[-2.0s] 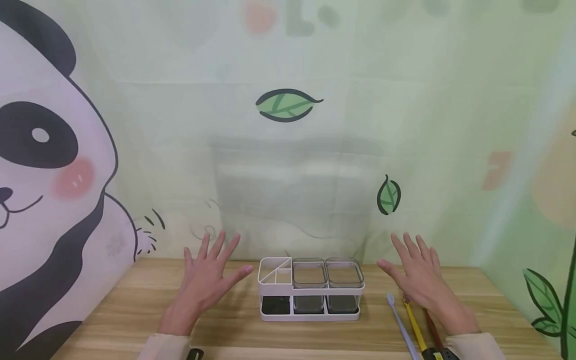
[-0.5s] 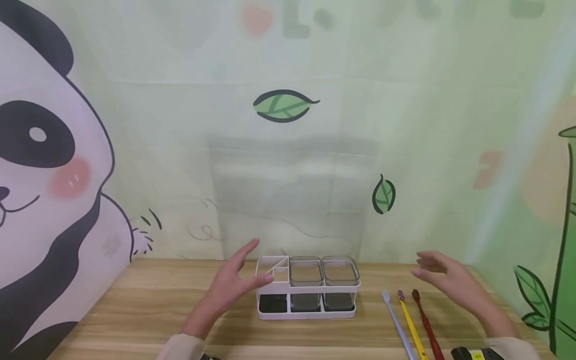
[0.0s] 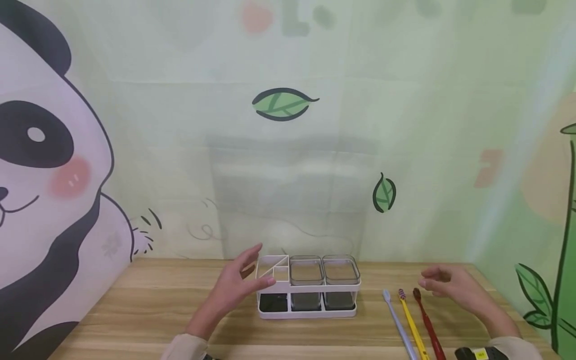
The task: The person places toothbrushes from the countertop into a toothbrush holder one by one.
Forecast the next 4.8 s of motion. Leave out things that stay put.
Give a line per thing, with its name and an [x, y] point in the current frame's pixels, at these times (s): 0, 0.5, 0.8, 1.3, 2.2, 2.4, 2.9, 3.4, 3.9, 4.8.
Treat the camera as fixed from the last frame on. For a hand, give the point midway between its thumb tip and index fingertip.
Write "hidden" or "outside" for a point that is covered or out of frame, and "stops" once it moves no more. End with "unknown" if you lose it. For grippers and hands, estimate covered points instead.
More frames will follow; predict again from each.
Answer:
red toothbrush: [428, 324] [428, 324] [428, 324] [428, 324] [433, 321] [432, 315] [429, 298] [425, 282] [417, 268] [378, 251]
right hand: [406, 268] [408, 277] [406, 284] [405, 292] [406, 292] [406, 283] [408, 263] [409, 252] [404, 240] [373, 226]

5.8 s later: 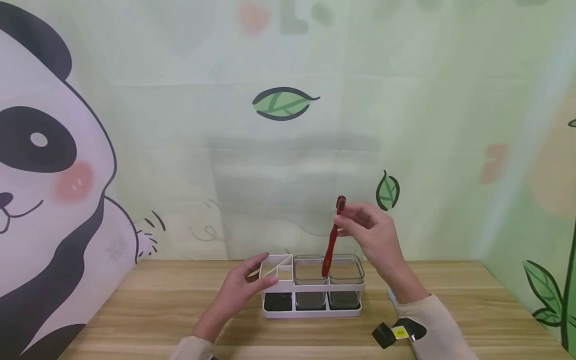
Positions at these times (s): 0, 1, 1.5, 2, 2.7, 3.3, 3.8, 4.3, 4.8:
red toothbrush: [333, 237] [296, 230] [285, 244] [283, 258] [284, 270] stops
right hand: [331, 214] [295, 208] [283, 222] [279, 236] [279, 245] [277, 247] [276, 246] [280, 246] [307, 243]

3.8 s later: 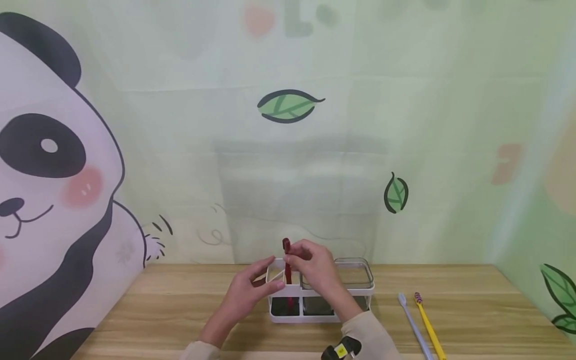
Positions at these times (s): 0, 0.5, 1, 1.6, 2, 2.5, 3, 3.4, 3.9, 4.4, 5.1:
right hand: [282, 249] [286, 250] [314, 247] [356, 239] [375, 245] [393, 252] [406, 261] [413, 273] [413, 287] [413, 299] [409, 301]

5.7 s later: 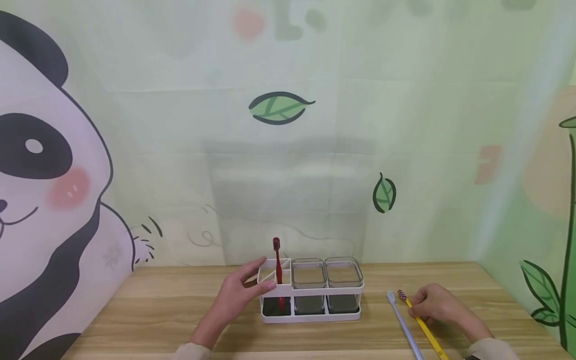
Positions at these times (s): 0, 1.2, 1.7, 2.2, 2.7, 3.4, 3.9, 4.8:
yellow toothbrush: [422, 325] [427, 302] [420, 286] [406, 269] [377, 257] [339, 247] [314, 245] [292, 249]
right hand: [398, 299] [400, 269] [399, 256] [391, 242] [366, 233] [334, 225] [310, 223] [291, 227]

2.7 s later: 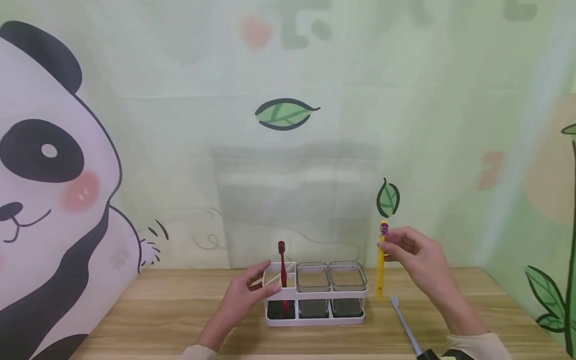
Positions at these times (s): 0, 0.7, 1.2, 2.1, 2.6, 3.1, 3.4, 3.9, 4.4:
yellow toothbrush: [382, 260] [343, 250] [319, 248] [297, 252] [293, 266] [292, 272] [293, 275] stops
right hand: [370, 237] [338, 228] [315, 226] [296, 230] [291, 240] [288, 248] [288, 249] stops

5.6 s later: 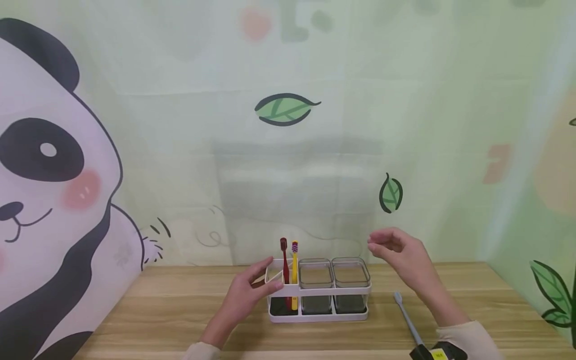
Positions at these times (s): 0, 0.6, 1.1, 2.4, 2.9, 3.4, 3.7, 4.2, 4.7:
light blue toothbrush: [410, 325] [410, 325] [410, 325] [410, 325] [414, 328] [414, 329] [415, 329] [420, 320] [415, 298]
right hand: [360, 236] [377, 250] [385, 265] [393, 296] [391, 298] [391, 299] [390, 299] [393, 283] [392, 263]

